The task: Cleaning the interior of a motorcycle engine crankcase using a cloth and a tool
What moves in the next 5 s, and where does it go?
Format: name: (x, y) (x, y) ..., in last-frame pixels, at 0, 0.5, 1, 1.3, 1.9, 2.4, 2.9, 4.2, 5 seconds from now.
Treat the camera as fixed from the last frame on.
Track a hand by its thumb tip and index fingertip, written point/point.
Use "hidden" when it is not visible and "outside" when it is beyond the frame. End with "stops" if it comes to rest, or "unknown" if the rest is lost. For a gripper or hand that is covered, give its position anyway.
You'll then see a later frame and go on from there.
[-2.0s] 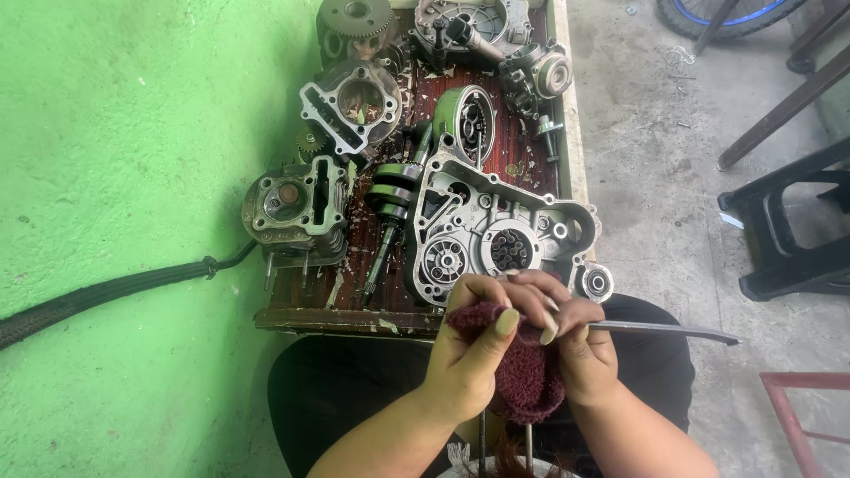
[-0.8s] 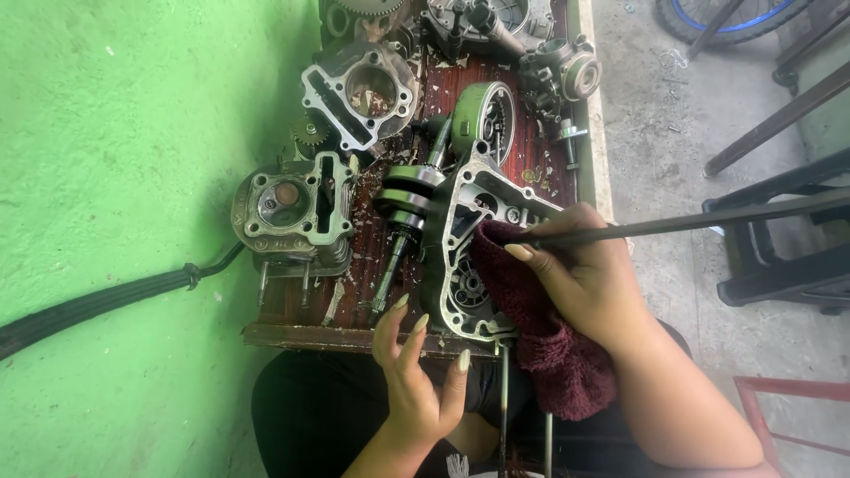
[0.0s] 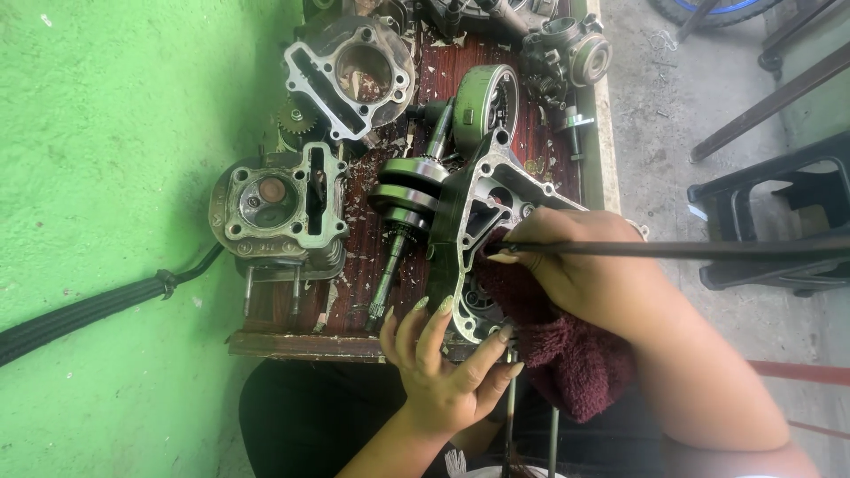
maroon cloth: (558, 345) (546, 357) (549, 340) (545, 341) (545, 338) (566, 336) (556, 330) (552, 330) (477, 350)
long dark metal pry bar: (677, 250) (667, 289) (703, 248) (680, 225) (684, 260) (520, 182) (552, 159) (658, 328) (543, 420)
silver crankcase half with long studs: (511, 239) (521, 238) (522, 231) (518, 236) (518, 232) (544, 225) (537, 223) (582, 277) (595, 267)
left hand: (518, 363)/(505, 329) (517, 365)/(499, 328) (517, 358)/(503, 325) (513, 353)/(500, 325) (513, 352)/(501, 322) (515, 359)/(486, 304) (529, 373)/(572, 402) (530, 408)/(555, 381) (524, 377)/(533, 399)
right hand: (525, 257)/(521, 242) (507, 265)/(514, 242) (520, 257)/(526, 235) (507, 229)/(521, 221) (493, 253)/(509, 233) (483, 238)/(489, 218) (488, 217)/(498, 209) (620, 327)/(655, 312) (486, 348)/(484, 331)

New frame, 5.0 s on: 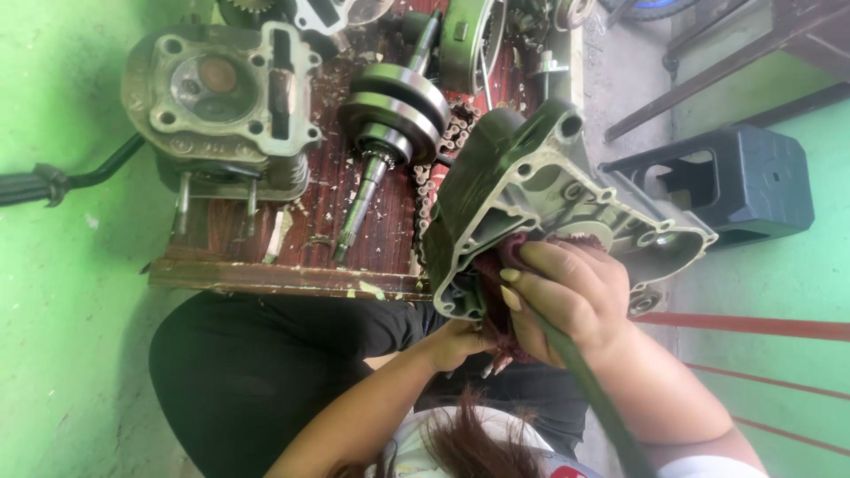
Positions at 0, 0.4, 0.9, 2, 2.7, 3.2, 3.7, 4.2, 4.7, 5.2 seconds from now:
maroon cloth: (499, 299) (491, 312) (506, 296) (513, 315) (533, 257) (499, 269) (488, 288) (477, 320) (499, 328) (534, 244)
long dark metal pry bar: (584, 378) (639, 398) (643, 363) (587, 306) (721, 245) (677, 296) (643, 167) (500, 287) (385, 213) (812, 179)
silver crankcase half with long studs: (558, 223) (556, 208) (550, 206) (534, 179) (526, 182) (549, 193) (540, 185) (544, 178) (543, 179) (528, 183)
left hand: (496, 330)/(500, 351) (500, 329)/(507, 348) (499, 330)/(506, 356) (508, 328)/(524, 354) (508, 325)/(514, 358) (508, 337)/(514, 353) (509, 330)/(519, 353) (504, 326)/(518, 347) (506, 327)/(522, 350) (503, 334)/(525, 340)
right hand: (511, 296)/(510, 276) (523, 282)/(524, 268) (526, 277)/(521, 263) (475, 213)/(478, 201) (636, 188)/(619, 193) (537, 212)/(539, 214) (478, 171)/(483, 163) (456, 190)/(459, 181) (439, 170)/(448, 153) (655, 157)/(648, 141)

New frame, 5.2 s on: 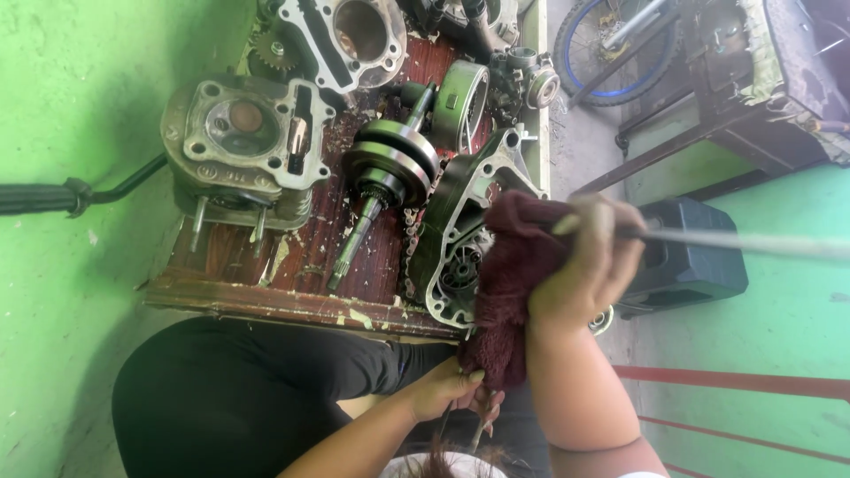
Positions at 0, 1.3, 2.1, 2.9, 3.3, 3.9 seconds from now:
maroon cloth: (510, 285) (582, 241) (564, 237) (541, 260) (540, 268) (532, 273)
long dark metal pry bar: (711, 239) (699, 219) (686, 217) (693, 213) (680, 296) (672, 299)
silver crankcase half with long studs: (502, 239) (502, 253) (498, 260) (505, 250) (514, 264) (514, 263)
right hand: (602, 219)/(595, 206) (699, 206)/(700, 198) (628, 201)/(637, 196) (588, 196)/(600, 197) (569, 233)/(590, 235) (555, 239)/(572, 239)

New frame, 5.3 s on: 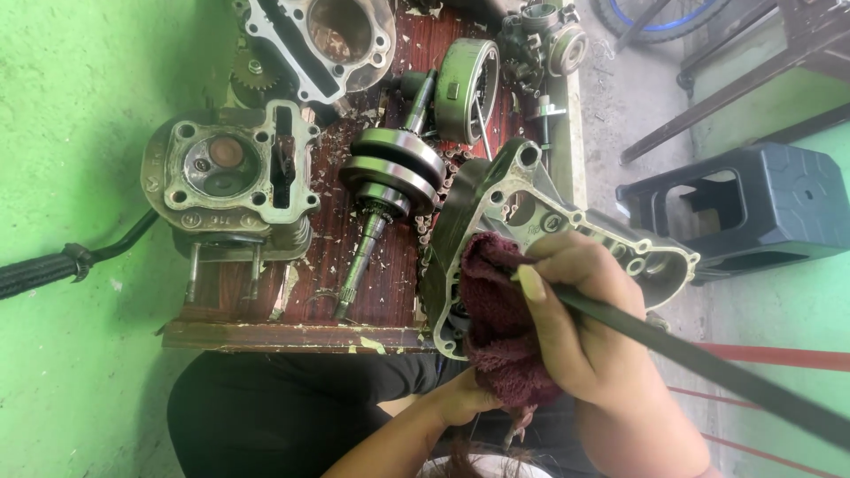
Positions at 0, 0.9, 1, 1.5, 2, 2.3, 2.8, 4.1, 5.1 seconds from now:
maroon cloth: (499, 319) (483, 339) (494, 332) (539, 300) (489, 312) (500, 321) (487, 329) (585, 305) (499, 337)
long dark metal pry bar: (684, 353) (664, 244) (691, 237) (686, 320) (560, 376) (617, 321) (602, 322) (640, 264) (603, 367)
left hand: (510, 401)/(528, 400) (507, 395)/(524, 405) (506, 399)/(525, 400) (506, 402)/(521, 405) (517, 406)/(520, 415) (508, 405)/(514, 414) (512, 409)/(516, 418) (505, 410)/(535, 426) (504, 419)/(522, 417)
right hand: (529, 282)/(539, 281) (474, 242)/(490, 247) (489, 230)/(507, 239) (601, 269)/(619, 278) (500, 305)/(524, 309) (524, 284)/(540, 288) (514, 279)/(535, 288) (622, 284)/(624, 269) (518, 312)/(539, 318)

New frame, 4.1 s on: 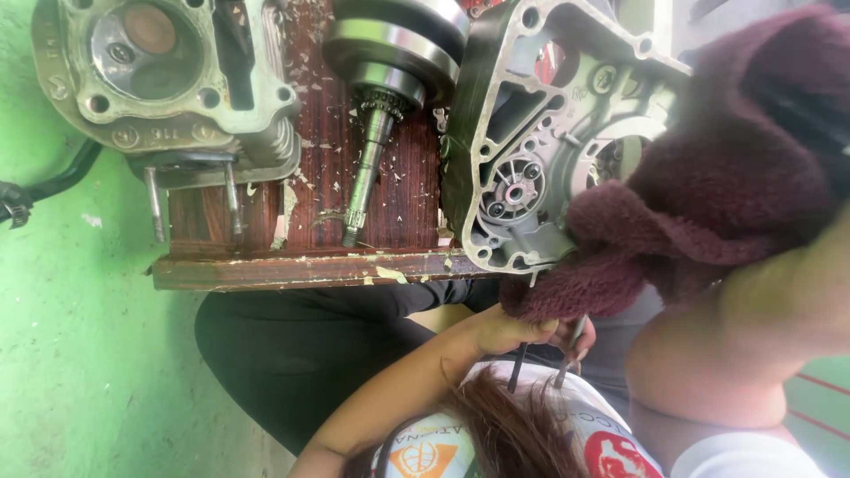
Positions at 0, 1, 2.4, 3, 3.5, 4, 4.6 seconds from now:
maroon cloth: (691, 193) (562, 245) (519, 230) (484, 259) (513, 260) (498, 256) (552, 225)
long dark metal pry bar: (804, 119) (722, 278) (735, 277) (647, 345) (730, 233) (727, 349) (785, 191)
silver crankcase half with long studs: (584, 146) (605, 147) (592, 102) (582, 104) (577, 104) (583, 95) (579, 93)
left hand: (553, 320)/(586, 333) (554, 331)/(573, 326) (544, 298)/(559, 316) (545, 292)/(554, 314) stops
right hand: (766, 155)/(765, 132) (590, 209)/(624, 216) (580, 178)/(596, 183) (484, 201)/(509, 192) (519, 188)/(525, 167) (507, 222)/(496, 202) (650, 160)/(631, 147)

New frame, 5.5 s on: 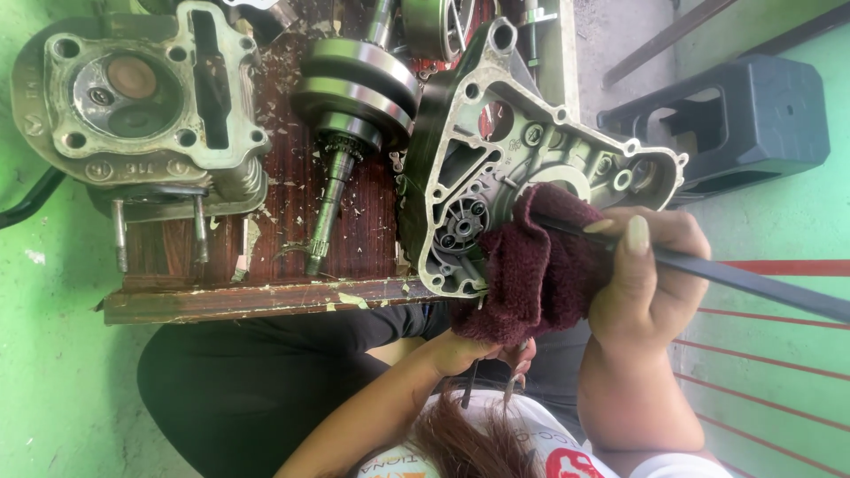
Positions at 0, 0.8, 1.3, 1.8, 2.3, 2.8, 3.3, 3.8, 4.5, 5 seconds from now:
maroon cloth: (531, 266) (552, 275) (506, 262) (467, 275) (483, 318) (459, 287) (465, 294) (453, 289) (466, 275) (462, 266)
long dark metal pry bar: (704, 268) (707, 236) (684, 299) (611, 361) (636, 349) (649, 329) (631, 354) (628, 361) (631, 351) (592, 367)
silver crankcase half with long studs: (525, 175) (536, 175) (536, 174) (541, 168) (531, 158) (533, 146) (534, 149) (532, 146) (528, 155) (519, 154)
left hand: (506, 341)/(527, 345) (502, 345)/(527, 345) (502, 350)/(525, 344) (501, 337)/(524, 345) (514, 323)/(527, 355) (505, 316)/(528, 350) (508, 327)/(525, 347) (511, 326)/(524, 348) (502, 327)/(525, 345) (493, 332)/(518, 345)
right hand: (634, 233)/(619, 227) (679, 215)/(667, 221) (549, 221)/(556, 221) (477, 227)/(494, 227) (461, 262)/(474, 249) (473, 243)/(479, 225) (470, 243)/(470, 228) (466, 258)/(465, 250) (470, 274)/(468, 261) (485, 294)/(460, 274)

